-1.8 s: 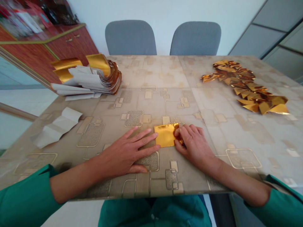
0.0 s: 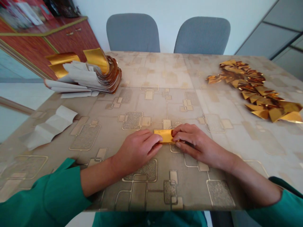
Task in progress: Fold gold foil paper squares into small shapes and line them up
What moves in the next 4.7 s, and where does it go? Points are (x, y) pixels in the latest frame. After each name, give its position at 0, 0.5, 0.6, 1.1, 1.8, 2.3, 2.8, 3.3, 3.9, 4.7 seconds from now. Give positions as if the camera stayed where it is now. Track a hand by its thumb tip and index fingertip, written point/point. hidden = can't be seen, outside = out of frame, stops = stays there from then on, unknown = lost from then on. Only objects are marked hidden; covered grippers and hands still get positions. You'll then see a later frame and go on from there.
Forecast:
left hand: (161, 143)/(159, 144) (162, 137)/(163, 132) (162, 137)/(162, 128) (173, 178)/(170, 144) (173, 177)/(170, 141) (173, 175)/(170, 141) (169, 172)/(169, 140) (158, 170)/(158, 142) (159, 160)/(158, 142) (162, 138)/(163, 134)
right hand: (176, 143)/(174, 146) (172, 134)/(173, 136) (172, 133)/(174, 136) (173, 133)/(173, 134) (174, 131)/(175, 135) (174, 130)/(175, 132) (175, 136)/(172, 135) (179, 136)/(175, 135) (180, 136)/(179, 133) (176, 137)/(175, 130)

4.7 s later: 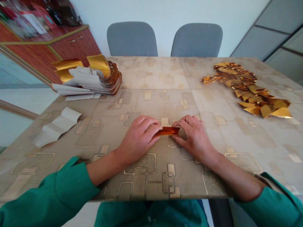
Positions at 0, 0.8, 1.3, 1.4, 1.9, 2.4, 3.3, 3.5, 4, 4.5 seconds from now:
left hand: (160, 134)/(161, 130) (159, 139)/(155, 138) (158, 137)/(153, 137) (158, 137)/(153, 137) (156, 136)/(152, 137) (156, 136)/(151, 137) (163, 162)/(167, 140) (164, 163)/(167, 141) (164, 163)/(167, 141) (156, 163)/(157, 141)
right hand: (174, 133)/(172, 127) (172, 139)/(173, 140) (171, 135)/(176, 139) (172, 136)/(176, 138) (172, 134)/(177, 138) (172, 133)/(177, 138) (175, 132)/(177, 132) (175, 133)/(175, 132) stops

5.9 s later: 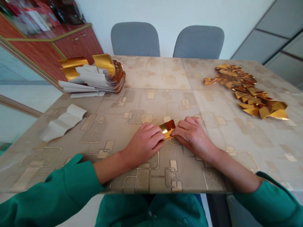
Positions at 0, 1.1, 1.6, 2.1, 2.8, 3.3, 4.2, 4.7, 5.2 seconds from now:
gold foil paper square: (168, 130) (167, 134) (167, 135) (166, 136) (169, 143) stops
left hand: (163, 142)/(162, 142) (161, 142)/(159, 142) (163, 144)/(158, 145) (161, 145)/(152, 142) (161, 146)/(165, 145) (156, 153)/(163, 147) (159, 153)/(163, 150) (161, 151)/(166, 146) (161, 152)/(162, 150)
right hand: (174, 133)/(174, 137) (173, 133)/(174, 132) (175, 131)/(177, 135) (169, 140)/(170, 141) (175, 153)/(169, 146) (181, 153)/(175, 146) (175, 134)/(173, 131) (168, 136)/(167, 121) (176, 134)/(169, 123)

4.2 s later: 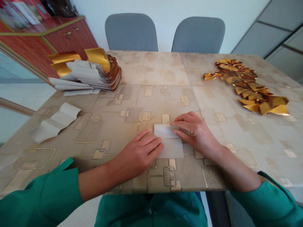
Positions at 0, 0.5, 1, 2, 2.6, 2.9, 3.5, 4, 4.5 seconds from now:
gold foil paper square: (169, 141) (167, 141) (168, 140) (167, 144) (168, 143) (169, 143) (169, 139) (168, 132) (168, 132)
left hand: (157, 152)/(162, 148) (160, 150)/(164, 144) (159, 151)/(160, 149) (161, 154)/(164, 149) (164, 155)/(167, 140) (162, 156)/(165, 141) (164, 158)/(162, 139) (172, 163)/(168, 140) (167, 143)/(170, 142)
right hand: (174, 132)/(171, 129) (167, 134)/(166, 118) (175, 132)/(168, 121) (169, 140)/(173, 141) (169, 144)/(169, 141) (172, 143)/(175, 142) (172, 136)/(174, 136) (174, 134)/(166, 135) (174, 134)/(167, 135)

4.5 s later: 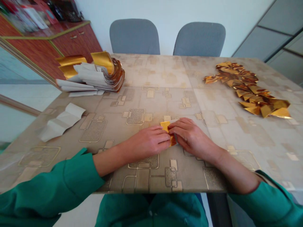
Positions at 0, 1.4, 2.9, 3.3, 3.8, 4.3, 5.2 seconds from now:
left hand: (168, 143)/(171, 143) (171, 141)/(169, 141) (171, 136)/(164, 135) (170, 136)/(166, 134) (160, 142)/(170, 140) (160, 146)/(169, 143) (160, 144)/(166, 140)
right hand: (175, 135)/(168, 136) (174, 142)/(175, 144) (174, 140)/(175, 138) (175, 140)/(175, 137) stops

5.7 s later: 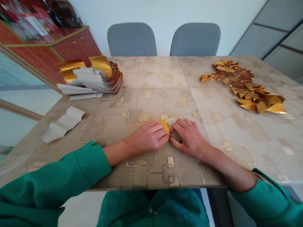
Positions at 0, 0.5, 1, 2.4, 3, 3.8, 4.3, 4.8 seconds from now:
gold foil paper square: (168, 127) (165, 131) (166, 132) (166, 132) (167, 132) (167, 134) (168, 135) (167, 137)
left hand: (166, 136)/(165, 136) (161, 142)/(162, 140) (161, 157)/(164, 144) (162, 157)/(168, 145) (162, 156)/(167, 146) (157, 148)/(165, 145) (155, 142)/(159, 139) (155, 144)/(159, 140)
right hand: (171, 139)/(172, 134) (172, 140)/(169, 141) (174, 143)/(173, 144) (173, 134)/(173, 124) (174, 135)/(172, 121) (176, 133)/(165, 129) (172, 134)/(169, 136) (161, 128)/(167, 130)

